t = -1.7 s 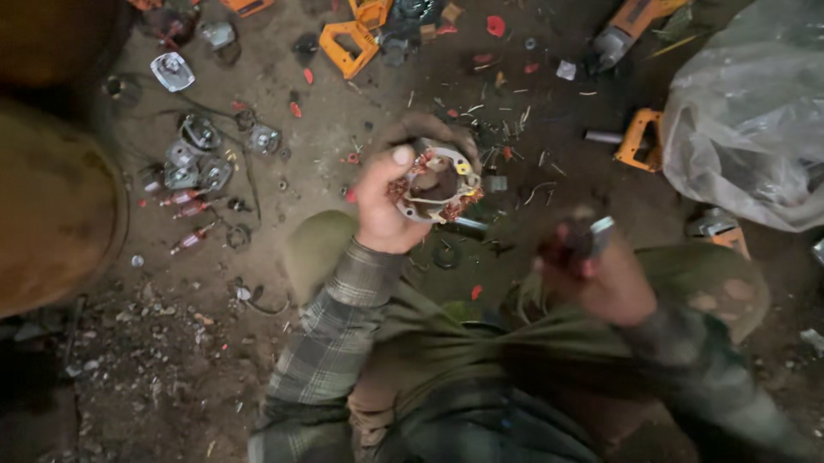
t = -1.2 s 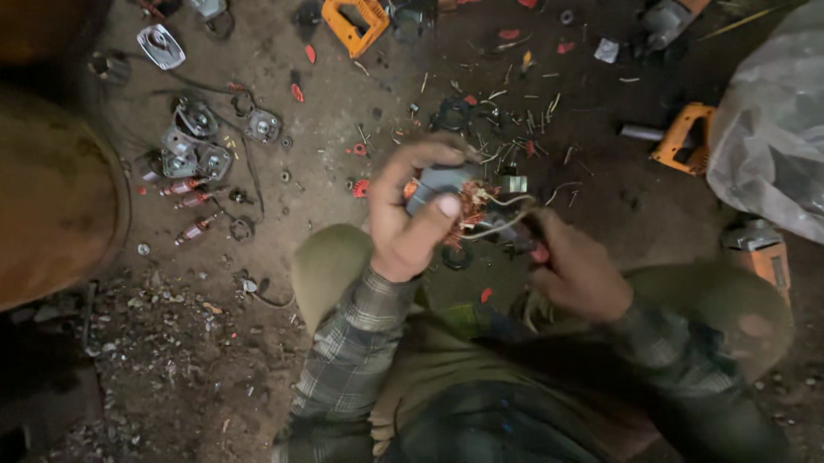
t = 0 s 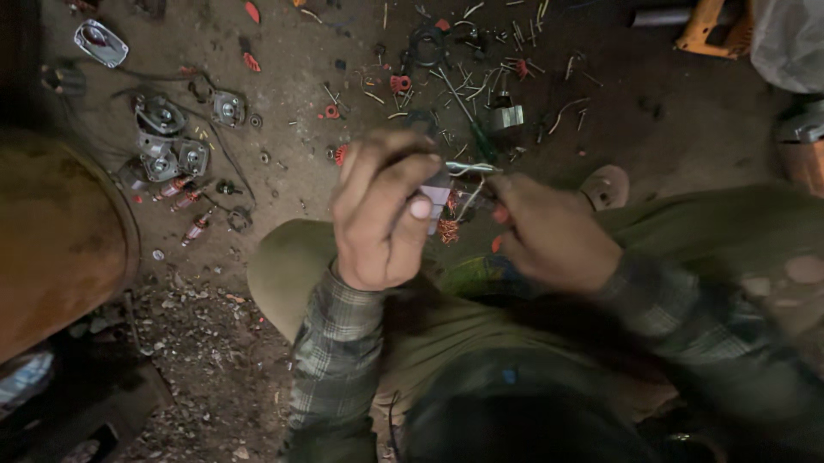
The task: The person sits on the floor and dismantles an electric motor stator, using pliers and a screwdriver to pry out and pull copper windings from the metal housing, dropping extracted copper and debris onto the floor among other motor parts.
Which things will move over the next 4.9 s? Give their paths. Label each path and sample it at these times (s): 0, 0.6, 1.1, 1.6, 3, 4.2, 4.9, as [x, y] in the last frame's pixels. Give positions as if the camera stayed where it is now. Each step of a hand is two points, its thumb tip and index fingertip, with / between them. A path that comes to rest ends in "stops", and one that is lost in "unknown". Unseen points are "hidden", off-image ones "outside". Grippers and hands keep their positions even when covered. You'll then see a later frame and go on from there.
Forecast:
motor stator with copper windings: [433, 199] [447, 203] [388, 242] [348, 230] hidden [410, 228] [370, 211]
red-handled pliers: [496, 211] [491, 218] [483, 264] [574, 219] [485, 245] [477, 255] [505, 245]
left hand: [427, 196]/[429, 162] [441, 201]/[444, 167] [339, 200]/[384, 198] [297, 188]/[343, 174] unknown
right hand: [506, 232]/[490, 177] [496, 237]/[498, 210] [467, 302]/[441, 252] [555, 267]/[538, 241] [509, 285]/[495, 245] [482, 298]/[482, 260] [501, 308]/[494, 294]

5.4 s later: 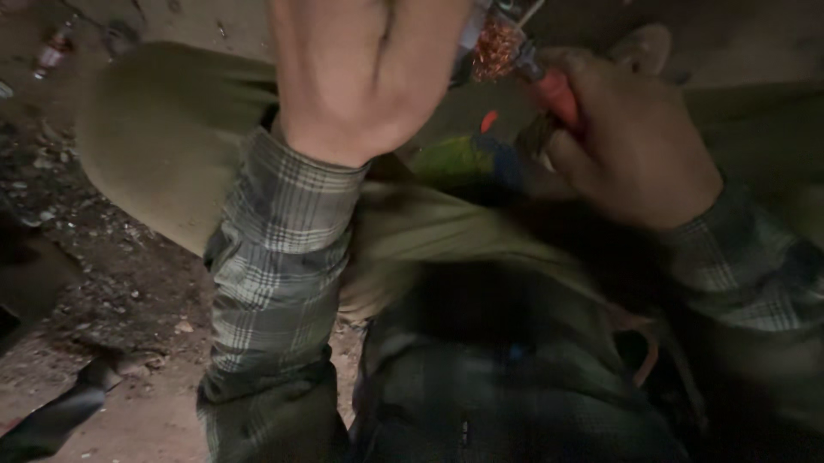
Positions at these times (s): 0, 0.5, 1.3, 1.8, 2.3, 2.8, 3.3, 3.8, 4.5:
motor stator with copper windings: hidden hidden [446, 22] [461, 6] [472, 22] [483, 37] [513, 15] [401, 51] [464, 44]
red-handled pliers: [543, 77] [524, 92] [540, 149] [553, 94] [525, 100] [523, 103] [534, 84] [489, 152] hidden
right hand: [549, 136]/[544, 62] [522, 134]/[521, 63] [545, 214]/[509, 188] [537, 142]/[536, 110] [515, 135]/[521, 82] [511, 140]/[514, 92] [498, 113]/[515, 65] [511, 187]/[473, 187] [407, 53]/[402, 9]

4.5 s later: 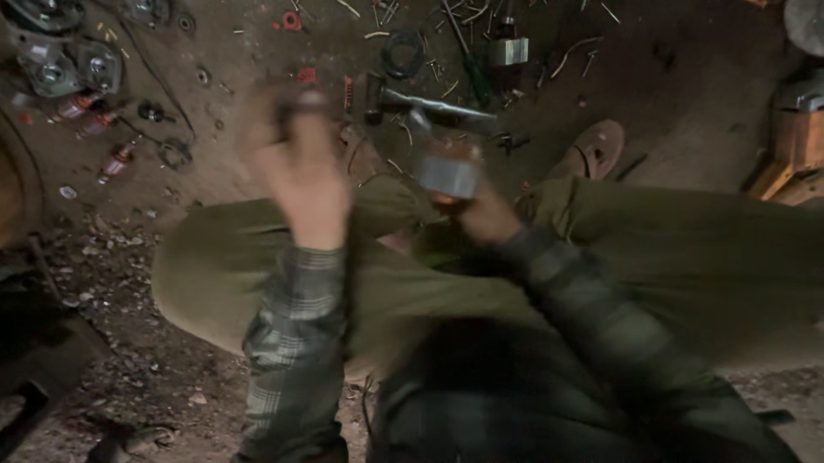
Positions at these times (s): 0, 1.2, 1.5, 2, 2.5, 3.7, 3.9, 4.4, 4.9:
motor stator with copper windings: [448, 171] [783, 149] [783, 149] [784, 141] [717, 148] [121, 302] [80, 328] [197, 138] [171, 218]
long green-handled screwdriver: [466, 57] [804, 39] outside outside outside [489, 336] [456, 325] [496, 194] [455, 325]
left hand: [313, 95]/[300, 92] [494, 52]/[477, 49] [552, 93]/[516, 98] [526, 136]/[512, 119] [664, 103]/outside [212, 241]/[188, 126] [147, 260]/[115, 132] [118, 143]/[127, 3] [157, 212]/[121, 63]
right hand: [406, 186]/[401, 153] [520, 66]/[523, 47] [795, 52]/outside [761, 114]/[810, 105] [750, 236]/outside [564, 335]/[553, 282] [515, 329]/[505, 281] [493, 242]/[495, 194] [518, 328]/[503, 278]

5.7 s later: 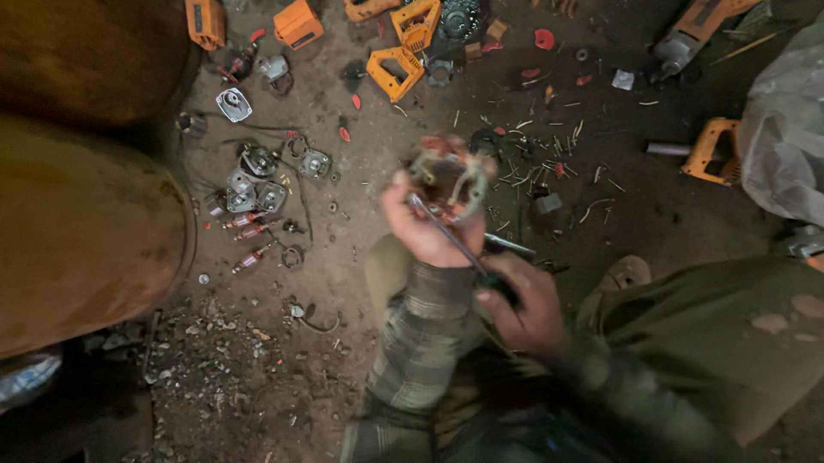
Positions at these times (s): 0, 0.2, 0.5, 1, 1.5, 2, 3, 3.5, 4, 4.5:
motor stator with copper windings: [445, 180] [458, 176] [461, 174] [486, 182] [496, 188] [509, 184] [511, 191] [536, 228] stops
long green-handled screwdriver: [469, 255] [485, 262] [550, 242] [553, 225] [537, 203] [601, 162] [554, 191] [588, 202] [622, 199] [556, 189]
left hand: [398, 174]/[433, 138] [412, 161]/[451, 135] [422, 174]/[441, 139] [454, 182]/[460, 146] [481, 186]/[485, 155] [480, 173]/[488, 151] [509, 170]/[508, 158] [546, 188]/[548, 184] [528, 180]/[546, 182] [533, 183]/[550, 184]
right hand: [485, 294]/[487, 265] [495, 292]/[495, 261] [552, 286]/[551, 254] [519, 256]/[558, 202] [523, 218]/[545, 196] [545, 232]/[565, 186] [531, 221]/[553, 177] [569, 224]/[573, 197] [576, 227]/[584, 189] [556, 222]/[569, 194]

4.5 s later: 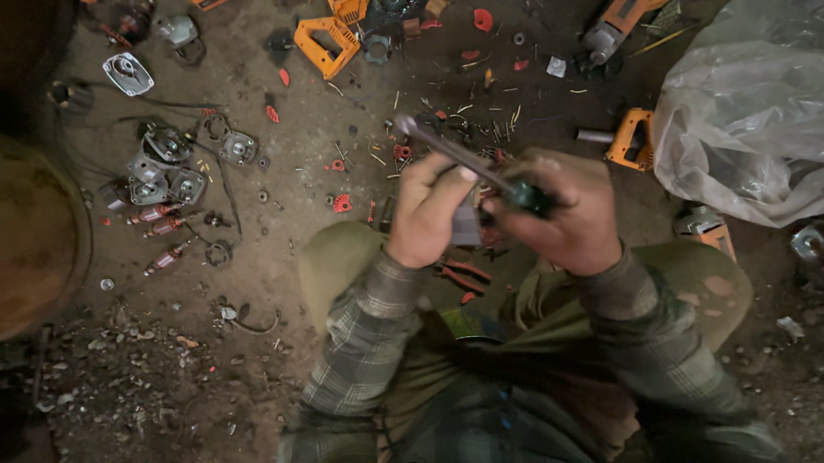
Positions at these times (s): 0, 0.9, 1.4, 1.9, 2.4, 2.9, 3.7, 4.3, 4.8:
motor stator with copper windings: [469, 213] [462, 206] [457, 198] [477, 203] [477, 203] [466, 207] [472, 209] [489, 221] [479, 218]
long green-handled screwdriver: [492, 177] [495, 224] [573, 161] [635, 148] [526, 175] [549, 197] [610, 128] stops
left hand: [470, 171]/[487, 171] [437, 177]/[454, 168] [423, 175]/[449, 161] [448, 175]/[483, 159] [460, 182]/[482, 168] [435, 178]/[468, 165] [446, 178]/[481, 169] [476, 188]/[502, 185] [457, 183]/[491, 180]
right hand: [493, 211]/[505, 182] [481, 236]/[498, 227] [526, 234]/[533, 204] [524, 206]/[543, 183] [494, 205]/[510, 173] [499, 197]/[513, 185] [533, 191]/[508, 183] [524, 205]/[490, 184] [512, 220]/[499, 193]

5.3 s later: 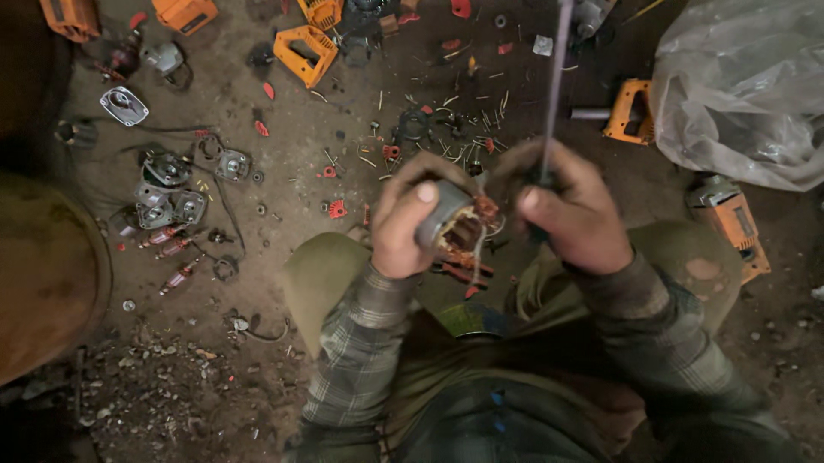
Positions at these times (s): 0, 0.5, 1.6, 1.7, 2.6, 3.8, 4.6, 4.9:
motor stator with copper windings: [455, 221] [469, 229] [425, 190] [388, 187] [313, 167] [363, 169] [375, 163] [384, 153]
red-handled pliers: [461, 269] [461, 269] [461, 269] [461, 269] [436, 255] [428, 243] [429, 239] [446, 226]
long green-handled screwdriver: [548, 135] [513, 140] [535, 127] [501, 166] [514, 215] stops
left hand: [428, 190]/[458, 181] [445, 185]/[478, 188] [380, 173]/[414, 158] [348, 185]/[378, 159] [292, 179]/[322, 151] [383, 189]/[347, 153] [378, 150]/[376, 134] [385, 137]/[374, 117]
right hand: [525, 195]/[508, 172] [512, 214]/[498, 181] [505, 168]/[506, 147] [497, 187]/[505, 165] [433, 268]/[430, 251] [462, 287]/[433, 243] [453, 291]/[431, 233] [470, 275]/[464, 217]

